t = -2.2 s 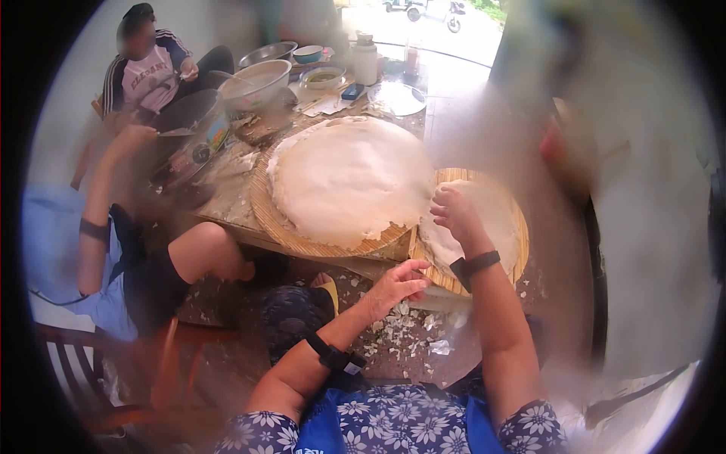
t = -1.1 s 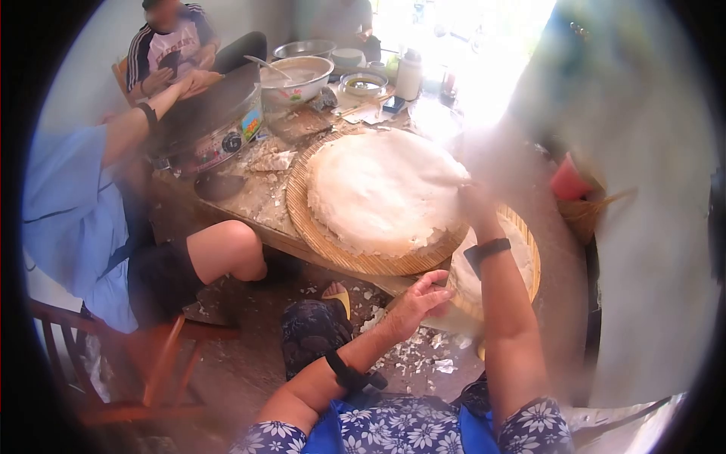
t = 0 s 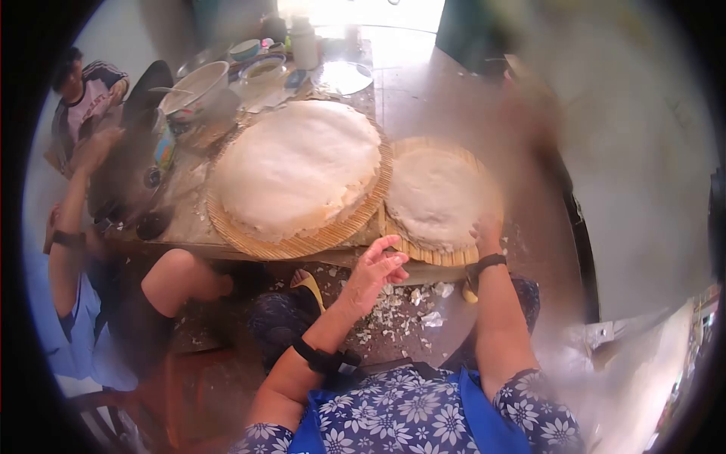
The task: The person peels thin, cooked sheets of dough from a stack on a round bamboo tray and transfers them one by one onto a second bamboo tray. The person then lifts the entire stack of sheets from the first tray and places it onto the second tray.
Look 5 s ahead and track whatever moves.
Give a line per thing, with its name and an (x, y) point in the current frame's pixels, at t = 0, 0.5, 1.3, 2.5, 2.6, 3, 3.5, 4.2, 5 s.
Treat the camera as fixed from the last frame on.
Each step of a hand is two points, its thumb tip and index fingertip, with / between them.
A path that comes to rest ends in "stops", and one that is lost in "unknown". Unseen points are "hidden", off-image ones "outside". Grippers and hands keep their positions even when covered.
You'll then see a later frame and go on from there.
thin round dough sheet: (436, 197) (436, 197) (436, 197) (469, 150) (477, 147) (476, 105) (291, 117) (292, 161) (311, 162)
left hand: (397, 258)/(398, 240) (424, 264)/(424, 249) (432, 266)/(431, 253) (418, 252)/(412, 242) (423, 253)/(417, 243) (429, 252)/(427, 235) (241, 192)/(234, 183) (244, 208)/(226, 197) (245, 208)/(231, 198)
right hand: (480, 213)/(479, 210) (487, 234)/(485, 233) (484, 223)/(484, 227) (504, 130)/(500, 126) (516, 124)/(513, 121) (564, 79)/(565, 86) (396, 79)/(390, 72) (379, 150)/(377, 148) (486, 199)/(480, 195)

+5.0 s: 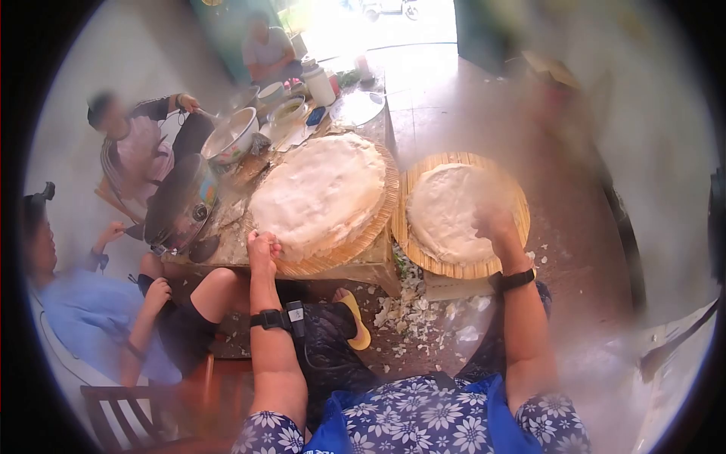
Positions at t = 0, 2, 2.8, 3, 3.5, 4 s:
left hand: (272, 234)/(262, 227) (340, 229)/(336, 227) (347, 230)/(346, 229) (345, 229)/(343, 229) (390, 266)/(391, 263) (422, 287)/(425, 275)

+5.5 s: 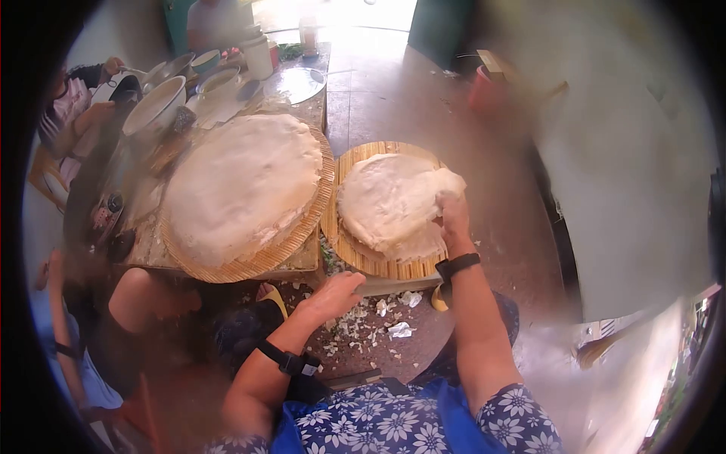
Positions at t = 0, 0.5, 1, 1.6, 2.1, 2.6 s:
thin round dough sheet: (397, 199) (435, 148) (245, 72) (238, 182) stops
left hand: (359, 297)/(363, 282) (345, 251)/(370, 251) (224, 229)/(249, 212) (186, 232)/(184, 227) stops
right hand: (439, 193)/(439, 190) (470, 77)/(456, 64) outside (299, 143)/(296, 130) (344, 146)/(348, 136) (427, 226)/(427, 219)

